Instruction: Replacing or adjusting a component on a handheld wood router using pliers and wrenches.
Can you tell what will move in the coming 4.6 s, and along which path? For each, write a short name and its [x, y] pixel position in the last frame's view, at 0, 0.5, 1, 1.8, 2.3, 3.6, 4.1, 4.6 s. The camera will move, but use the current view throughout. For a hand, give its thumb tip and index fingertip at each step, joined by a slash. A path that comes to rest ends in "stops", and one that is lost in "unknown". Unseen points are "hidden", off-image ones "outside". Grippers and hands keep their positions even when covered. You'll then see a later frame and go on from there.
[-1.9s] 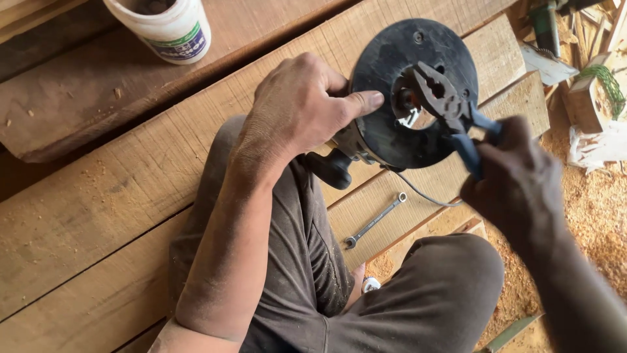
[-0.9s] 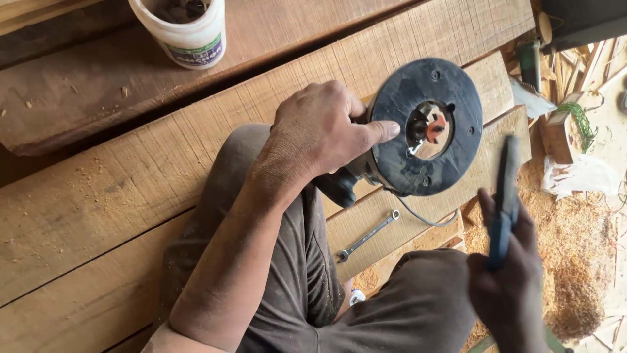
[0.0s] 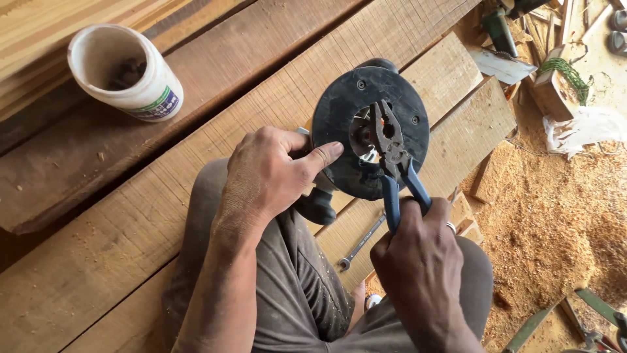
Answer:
wood router with round black base: [366, 137] [354, 136] [357, 137] [352, 146] [348, 138] [319, 131] [322, 126] [328, 129]
blue-handled pliers: [396, 165] [433, 144] [481, 118] [397, 192] [397, 192] hidden hidden hidden
left hand: [338, 148]/[312, 176] [332, 151]/[302, 178] [338, 153]/[308, 170] [328, 148]/[297, 172] [327, 142]/[299, 166] [307, 155]/[301, 136] [311, 158]/[305, 148] [316, 155]/[306, 144]
right hand: [401, 231]/[413, 210] [454, 180]/[457, 175] [528, 94]/[534, 80] [384, 131]/[397, 124] [357, 138]/[358, 118] [454, 130]/[456, 112] [457, 116]/[448, 105] [422, 134]/[440, 132]

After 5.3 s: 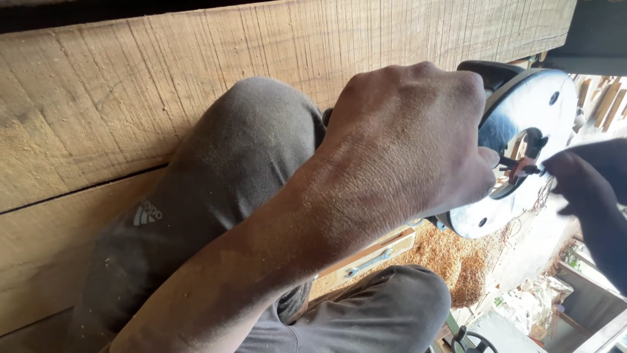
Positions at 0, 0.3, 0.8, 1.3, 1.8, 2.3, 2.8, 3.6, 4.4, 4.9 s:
wood router with round black base: [514, 147] [515, 141] [511, 146] [506, 143] [507, 148] [493, 140] [509, 138] [487, 139] [493, 156] [493, 156]
dark open-end wrench: hidden hidden hidden hidden hidden hidden hidden hidden [330, 52] [302, 38]
left hand: [468, 162]/[444, 139] [481, 165]/[447, 137] [471, 160]/[443, 132] [471, 162]/[436, 136] [481, 173]/[448, 133] [471, 150]/[427, 118] [470, 141]/[443, 112] [485, 140]/[413, 139] [251, 36]/[254, 19] [241, 10]/outside
right hand: [543, 171]/[534, 166] [508, 168]/[510, 179] [503, 181]/[512, 147] [487, 212]/[516, 155] [490, 204]/[517, 164] [488, 183]/[508, 145] [519, 144]/[519, 150] [567, 207]/[598, 197] [427, 210]/[425, 202] [406, 213]/[401, 204]

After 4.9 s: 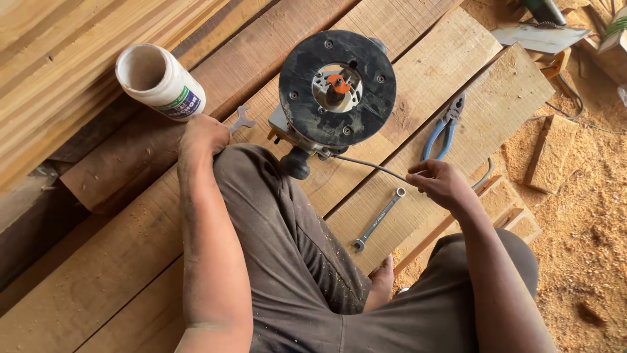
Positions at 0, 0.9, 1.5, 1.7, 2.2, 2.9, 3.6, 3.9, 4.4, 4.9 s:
blue-handled pliers: [446, 127] [446, 127] [427, 136] [444, 143] [440, 138] [405, 88] [466, 66] [430, 77] [412, 69] [421, 67]
dark open-end wrench: [235, 126] hidden hidden [235, 153] stops
left hand: [222, 132]/[218, 131] [331, 105]/[327, 89] [326, 113]/[307, 96] [333, 108]/[309, 91] [327, 117]/[316, 99] [331, 112]/[319, 93] [332, 108]/[315, 87] [330, 109]/[312, 95] [333, 106]/[310, 86] [331, 95]/[310, 72]
right hand: [409, 176]/[412, 172] [418, 168]/[422, 171] [399, 159]/[434, 157] [429, 161]/[436, 161] [428, 176]/[431, 155] [433, 53]/[472, 19] outside outside [429, 33]/[410, 20] [451, 26]/[401, 46]

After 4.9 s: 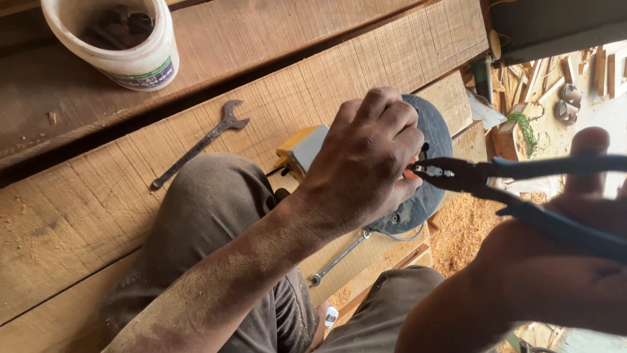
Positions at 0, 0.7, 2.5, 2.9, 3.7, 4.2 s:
blue-handled pliers: [505, 184] [524, 213] [508, 181] [466, 205] [462, 278] [442, 231]
left hand: [420, 181]/[414, 149] [402, 144]/[395, 147] [422, 157]/[411, 152] [420, 168]/[416, 150] [419, 174]/[414, 150] [412, 159]/[412, 139]
right hand: outside/[568, 211] [461, 177]/[438, 165] outside [573, 254]/[522, 227] [449, 322]/[453, 272] [442, 283]/[433, 253]

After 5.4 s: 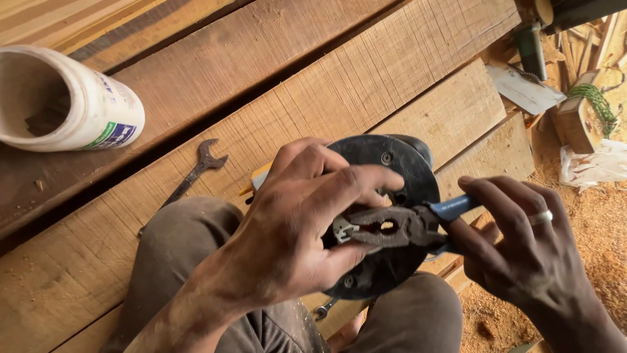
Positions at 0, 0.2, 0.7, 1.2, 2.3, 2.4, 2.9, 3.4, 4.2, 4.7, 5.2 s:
wood router with round black base: [377, 216] [377, 216] [377, 216] [377, 216] [377, 216] [377, 216] [367, 247] [385, 207] [377, 190] stops
blue-handled pliers: [423, 226] [430, 227] [433, 231] [434, 234] [416, 247] [416, 245] [418, 252] [433, 215] [420, 202] [423, 216] [429, 233]
dark open-end wrench: [186, 182] [186, 182] [186, 182] [186, 182] [186, 182] [186, 182] [186, 182] [186, 182] [186, 182] [200, 155] [179, 140]
left hand: [376, 250]/[395, 184] [382, 245]/[402, 188] [390, 244]/[410, 200] [385, 243]/[413, 205] [384, 239]/[391, 212] [383, 247]/[390, 219] [354, 283]/[391, 265] [362, 231]/[395, 145] [246, 139]/[243, 107] [162, 212]/[146, 192] [165, 157]/[157, 141]
right hand: [475, 228]/[449, 215] [461, 236]/[450, 216] [471, 230]/[456, 218] [473, 225]/[483, 211] [453, 247]/[474, 232] [447, 251]/[471, 236] [454, 216]/[468, 210] [448, 236]/[473, 217] [454, 255]/[461, 248] [434, 261]/[453, 263] [443, 281]/[465, 276]

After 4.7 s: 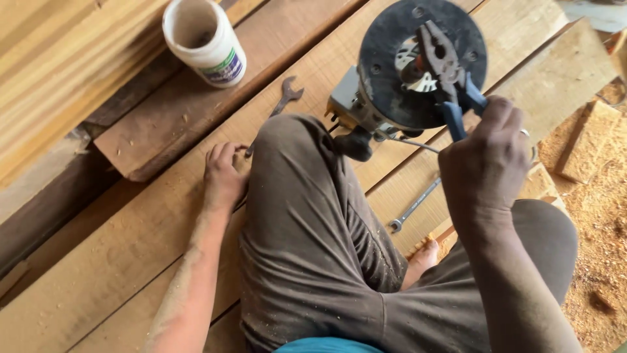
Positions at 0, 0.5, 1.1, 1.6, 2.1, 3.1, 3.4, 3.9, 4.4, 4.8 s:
wood router with round black base: [411, 76] [411, 76] [411, 76] [411, 76] [411, 76] [418, 76] [414, 80] [406, 89] [408, 88] [414, 87]
blue-handled pliers: [452, 80] [456, 84] [454, 85] [453, 83] [452, 84] [442, 93] [464, 83] [452, 86] [457, 119] [517, 111]
dark open-end wrench: [274, 113] [259, 112] [344, 75] [350, 81] [345, 74] hidden hidden hidden hidden hidden
left hand: [256, 157]/[244, 144] [252, 123]/[245, 112] [340, 75]/[345, 73] [345, 81]/[351, 84] [343, 67]/[348, 70] [397, 92]/[365, 93] [392, 91]/[362, 94] [385, 90]/[362, 94] [382, 85]/[362, 92] [386, 89]/[361, 91]
right hand: [474, 118]/[491, 112] [483, 126]/[501, 112] [485, 134]/[497, 107] [484, 133]/[497, 107] [480, 132]/[494, 105] [432, 165]/[456, 138] [497, 126]/[493, 110] [496, 77]/[498, 65] [486, 145]/[499, 138] [512, 157]/[499, 121]

